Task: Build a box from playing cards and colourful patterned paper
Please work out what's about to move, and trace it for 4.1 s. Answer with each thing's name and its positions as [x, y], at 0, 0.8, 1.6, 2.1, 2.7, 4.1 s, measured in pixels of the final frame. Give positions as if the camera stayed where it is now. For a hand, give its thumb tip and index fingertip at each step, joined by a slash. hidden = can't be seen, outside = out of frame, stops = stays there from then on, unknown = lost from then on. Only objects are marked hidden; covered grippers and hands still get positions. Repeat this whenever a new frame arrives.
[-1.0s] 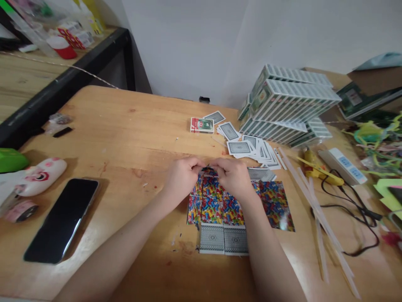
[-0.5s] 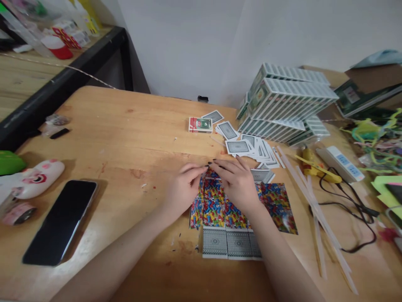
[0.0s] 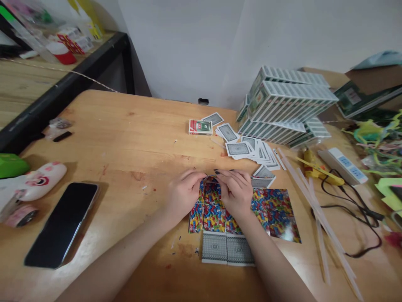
left hand: [199, 177]/[207, 177] [199, 177]/[211, 178] [206, 178]/[207, 177] [207, 180]/[209, 177] [205, 179]/[210, 177] [204, 176]/[211, 178]

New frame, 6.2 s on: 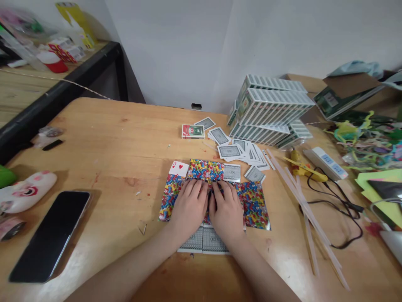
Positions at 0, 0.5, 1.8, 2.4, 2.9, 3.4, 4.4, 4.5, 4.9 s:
left hand: [206, 198]/[208, 185] [207, 199]/[208, 186] [206, 192]/[201, 179] [206, 192]/[201, 178] [206, 192]/[202, 177] [206, 191]/[202, 176] [190, 181]/[192, 167] [185, 176]/[183, 159] [184, 165]/[182, 168]
right hand: [215, 196]/[212, 183] [215, 198]/[216, 184] [220, 187]/[217, 180] [221, 188]/[217, 179] [221, 188]/[217, 176] [220, 188]/[217, 176] [225, 186]/[219, 176] [224, 183]/[218, 173] [192, 168]/[191, 146]

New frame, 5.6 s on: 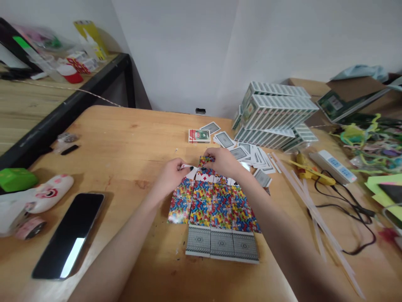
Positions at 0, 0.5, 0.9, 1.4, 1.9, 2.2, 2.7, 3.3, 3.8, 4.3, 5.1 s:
left hand: [192, 169]/[189, 171] [192, 170]/[188, 170] [192, 170]/[189, 171] [192, 170]/[193, 171] [193, 171]/[195, 174] [193, 172]/[197, 174] [198, 172]/[203, 173] [191, 178]/[199, 168] [192, 169]/[200, 168] [188, 174]/[199, 172] [191, 176]/[200, 174]
right hand: [205, 166]/[203, 160] [205, 166]/[203, 160] [205, 166]/[202, 160] [208, 164]/[200, 165] [213, 166]/[202, 169] [220, 170]/[205, 169] [221, 170]/[207, 169] [216, 169]/[205, 169] [219, 164]/[210, 164] [224, 166]/[212, 166] [218, 171]/[206, 171]

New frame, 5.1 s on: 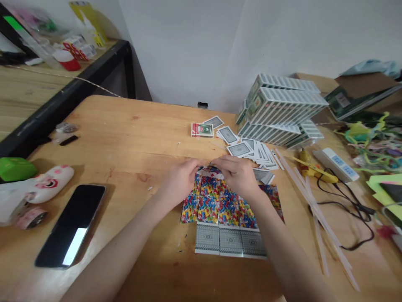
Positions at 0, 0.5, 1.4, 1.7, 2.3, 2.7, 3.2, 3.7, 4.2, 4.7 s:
box panel of playing cards and colourful patterned paper: [228, 206] [229, 208] [231, 211] [231, 212] [230, 213] stops
left hand: [194, 170]/[203, 168] [194, 175]/[204, 171] [203, 179]/[207, 160] [199, 192]/[200, 172] [192, 179]/[201, 172] [191, 181]/[201, 171] [191, 182]/[200, 175] [198, 182]/[199, 180] [198, 180]/[200, 176] [201, 179]/[201, 179]
right hand: [221, 165]/[209, 166] [211, 168]/[203, 170] [219, 170]/[207, 169] [219, 171]/[207, 170] [219, 170]/[208, 171] [218, 171]/[207, 172] [215, 173]/[206, 175] [218, 171]/[210, 173] [219, 174]/[212, 176] [220, 173]/[217, 176]

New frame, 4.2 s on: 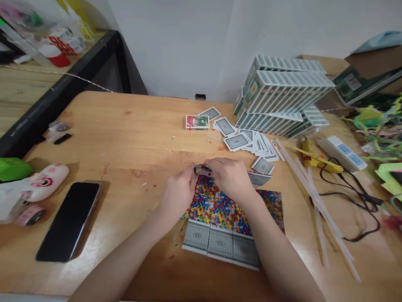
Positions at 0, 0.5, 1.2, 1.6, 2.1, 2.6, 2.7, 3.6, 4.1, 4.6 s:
box panel of playing cards and colourful patterned paper: [222, 209] [223, 209] [220, 208] [216, 204] [215, 201] [215, 202] [215, 201] [215, 205] stops
left hand: [192, 175]/[194, 170] [195, 174]/[196, 173] [192, 175]/[195, 172] [187, 171]/[190, 166] [199, 162]/[203, 160] [200, 162]/[203, 160] [200, 162]/[203, 160] [196, 179]/[197, 157] [187, 185]/[194, 162] [192, 181]/[197, 162]
right hand: [214, 168]/[206, 170] [214, 167]/[212, 170] [218, 171]/[212, 173] [233, 166]/[231, 165] [237, 174]/[231, 170] [236, 172]/[230, 169] [236, 172]/[230, 168] [218, 173]/[217, 169] [208, 172]/[196, 168] [201, 170]/[198, 170]

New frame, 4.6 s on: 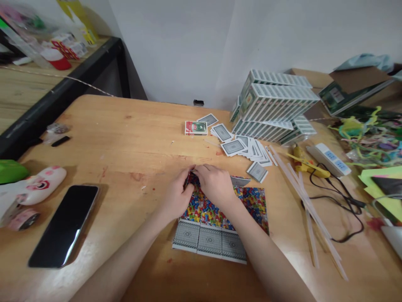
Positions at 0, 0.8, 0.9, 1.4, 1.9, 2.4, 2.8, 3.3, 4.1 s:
box panel of playing cards and colourful patterned paper: [213, 209] [213, 207] [214, 207] [211, 200] [207, 201] [208, 199] [207, 198] [205, 195] [205, 198]
left hand: [191, 185]/[196, 166] [191, 177]/[201, 172] [191, 177]/[201, 172] [179, 178]/[186, 170] [193, 175]/[199, 169] [187, 166]/[193, 165] [169, 203]/[177, 184] [164, 196]/[169, 199] [159, 204]/[171, 187]
right hand: [199, 174]/[197, 174] [242, 180]/[230, 180] [242, 181]/[229, 179] [249, 181]/[250, 167] [237, 180]/[227, 167] [233, 174]/[226, 160] [241, 182]/[237, 174] [237, 173]/[232, 169] [234, 153]/[227, 149]

